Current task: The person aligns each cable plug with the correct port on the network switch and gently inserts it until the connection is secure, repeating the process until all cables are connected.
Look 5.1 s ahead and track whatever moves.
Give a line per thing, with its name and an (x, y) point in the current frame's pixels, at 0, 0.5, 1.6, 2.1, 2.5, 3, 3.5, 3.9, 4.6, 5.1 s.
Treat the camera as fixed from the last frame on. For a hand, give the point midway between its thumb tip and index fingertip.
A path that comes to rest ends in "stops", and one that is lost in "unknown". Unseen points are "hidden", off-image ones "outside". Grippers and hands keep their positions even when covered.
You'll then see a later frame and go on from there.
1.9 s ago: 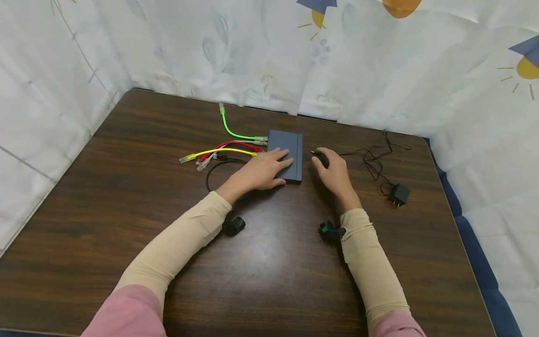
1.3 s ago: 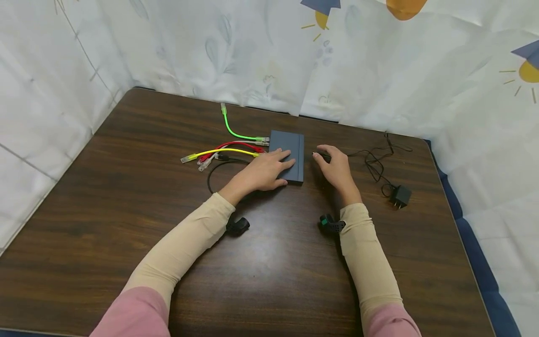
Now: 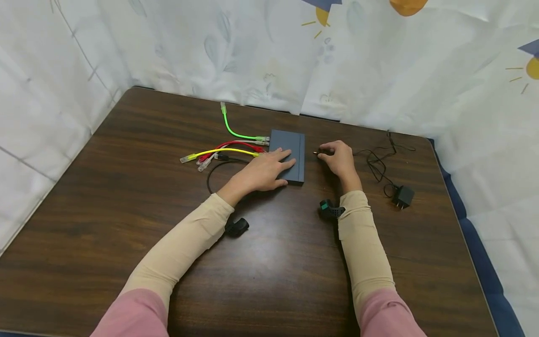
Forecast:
right hand: (312, 151) (311, 151) (303, 143) stops

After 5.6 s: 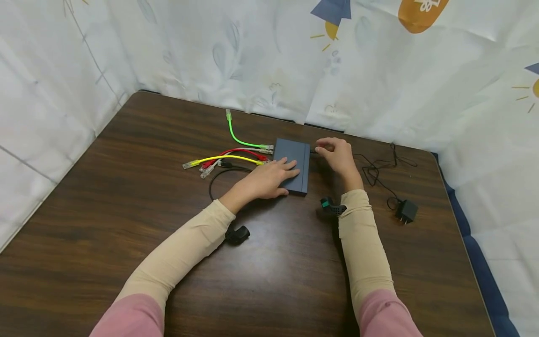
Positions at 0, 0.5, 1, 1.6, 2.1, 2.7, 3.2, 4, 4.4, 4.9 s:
black ethernet cable: (210, 193) (210, 193) (210, 193) (210, 193) (210, 193) (210, 193) (210, 193) (233, 213) (233, 215) (233, 218)
left hand: (287, 183) (283, 182) (271, 179) (259, 177) (254, 175) (254, 174) (257, 175) (256, 178) stops
right hand: (309, 145) (311, 146) (315, 152) (312, 158) (309, 167) (303, 173) (299, 173) (295, 178) stops

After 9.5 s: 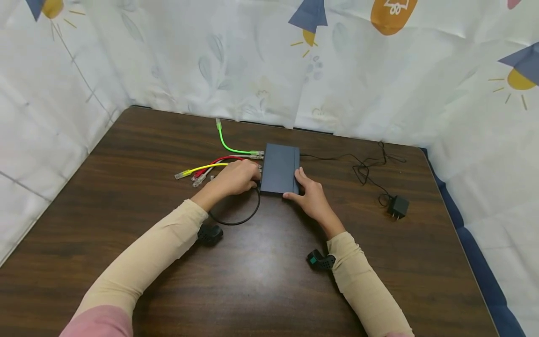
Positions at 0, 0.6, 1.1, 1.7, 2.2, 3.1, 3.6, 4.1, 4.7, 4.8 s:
yellow ethernet cable: (216, 165) (216, 165) (216, 165) (216, 165) (216, 165) (216, 165) (216, 165) (216, 165) (198, 166) (199, 166)
left hand: (245, 186) (248, 186) (248, 187) (248, 185) (246, 182) (244, 178) (243, 174) stops

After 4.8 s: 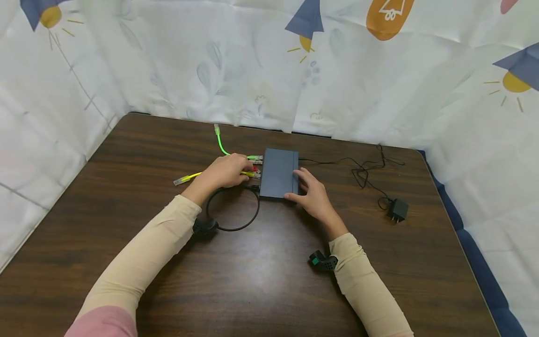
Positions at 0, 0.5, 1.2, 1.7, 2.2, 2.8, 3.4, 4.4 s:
yellow ethernet cable: (197, 174) (200, 173) (209, 172) (211, 173) (212, 175) (210, 177) stops

